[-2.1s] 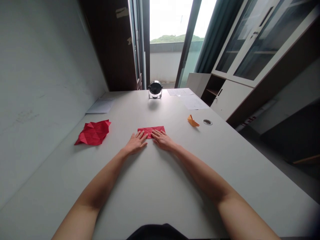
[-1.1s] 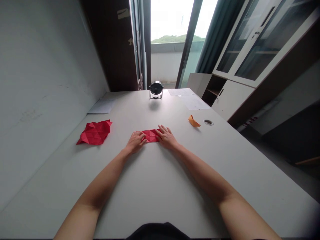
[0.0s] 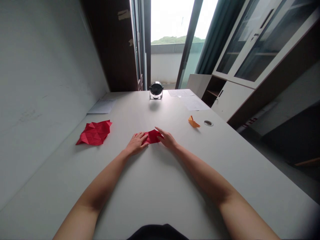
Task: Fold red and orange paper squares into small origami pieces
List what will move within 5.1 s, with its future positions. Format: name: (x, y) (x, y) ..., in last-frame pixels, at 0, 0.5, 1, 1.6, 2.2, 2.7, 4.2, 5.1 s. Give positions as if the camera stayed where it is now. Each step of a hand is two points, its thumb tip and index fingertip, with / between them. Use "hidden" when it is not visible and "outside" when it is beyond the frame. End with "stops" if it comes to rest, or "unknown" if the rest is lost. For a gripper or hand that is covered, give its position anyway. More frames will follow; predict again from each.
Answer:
folded red origami paper: (151, 137) (150, 137) (150, 137) (147, 134) (146, 139) (145, 142) (154, 139) (154, 138)
left hand: (148, 144)/(149, 135) (148, 143)/(149, 137) (148, 143)/(148, 135) (146, 139)/(143, 127) (144, 134)/(146, 135) (143, 133)/(143, 139) (148, 138)/(147, 142) (150, 139)/(149, 143)
right hand: (159, 137)/(155, 128) (156, 138)/(154, 141) (154, 139)/(157, 137) (155, 136)/(156, 136) (154, 137)/(155, 136) (154, 137)/(154, 138) (155, 136)/(154, 136) (155, 136)/(156, 139)

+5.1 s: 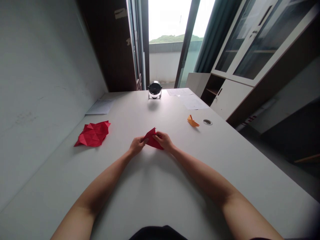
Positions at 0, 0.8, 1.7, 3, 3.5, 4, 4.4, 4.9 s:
folded red origami paper: (153, 139) (149, 134) (147, 129) (148, 136) (148, 135) (148, 133) (145, 133) (145, 134)
left hand: (149, 140)/(148, 143) (146, 136)/(145, 141) (146, 135)/(146, 140) (140, 131)/(141, 136) (144, 133)/(145, 136) (144, 134)/(145, 134) stops

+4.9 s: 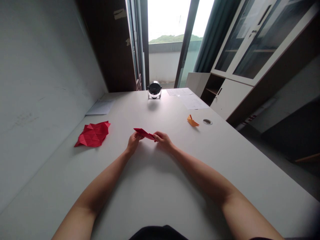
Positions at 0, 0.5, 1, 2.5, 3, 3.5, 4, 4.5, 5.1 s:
folded red origami paper: (145, 134) (146, 135) (146, 136) (148, 137) (148, 137) (148, 139) (150, 141) stops
left hand: (142, 133)/(143, 133) (143, 135)/(143, 132) (144, 136)/(144, 133) (148, 138)/(145, 129) unknown

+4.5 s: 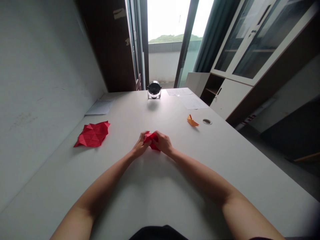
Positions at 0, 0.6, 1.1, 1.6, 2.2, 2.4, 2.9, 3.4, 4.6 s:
folded red origami paper: (152, 140) (151, 139) (150, 139) (147, 141) (145, 143) (145, 142) (144, 142) (147, 139) (152, 137)
left hand: (151, 141)/(149, 132) (149, 140)/(147, 129) (146, 137)/(148, 136) (146, 137)/(146, 139) (146, 138)/(144, 132) (146, 138)/(144, 134) (143, 137)/(144, 135) unknown
right hand: (152, 139)/(154, 138) (156, 136)/(152, 133) (155, 137)/(152, 134) (152, 138)/(150, 135) (152, 140)/(148, 136) (151, 140)/(148, 136) (151, 139)/(148, 135) (155, 137)/(151, 134) (157, 132)/(156, 135)

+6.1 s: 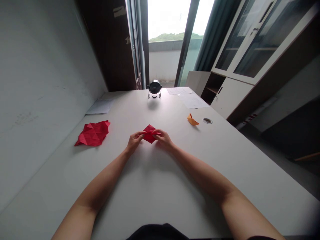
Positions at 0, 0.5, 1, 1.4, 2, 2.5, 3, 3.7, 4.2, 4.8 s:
folded red origami paper: (150, 134) (150, 136) (148, 135) (148, 135) (150, 146) (151, 147) (149, 138) (145, 133) (148, 133) (149, 138)
left hand: (144, 135)/(145, 133) (144, 135)/(145, 135) (142, 133)/(144, 131) (145, 135)/(143, 128) (147, 138)/(148, 139) (147, 138)/(148, 140) (143, 133)/(143, 135) (138, 130)/(138, 132) (141, 132)/(141, 132) (147, 137)/(147, 134)

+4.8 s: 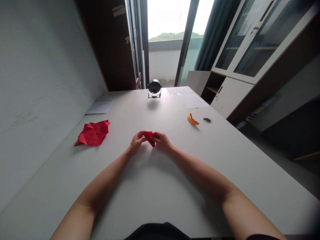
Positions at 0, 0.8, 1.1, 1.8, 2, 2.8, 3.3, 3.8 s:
right hand: (151, 138)/(151, 139) (153, 135)/(154, 131) (153, 134)/(154, 137) (154, 133)/(154, 136) (154, 133)/(154, 136) (152, 135)/(150, 135) (152, 135)/(149, 135) (152, 135)/(149, 133)

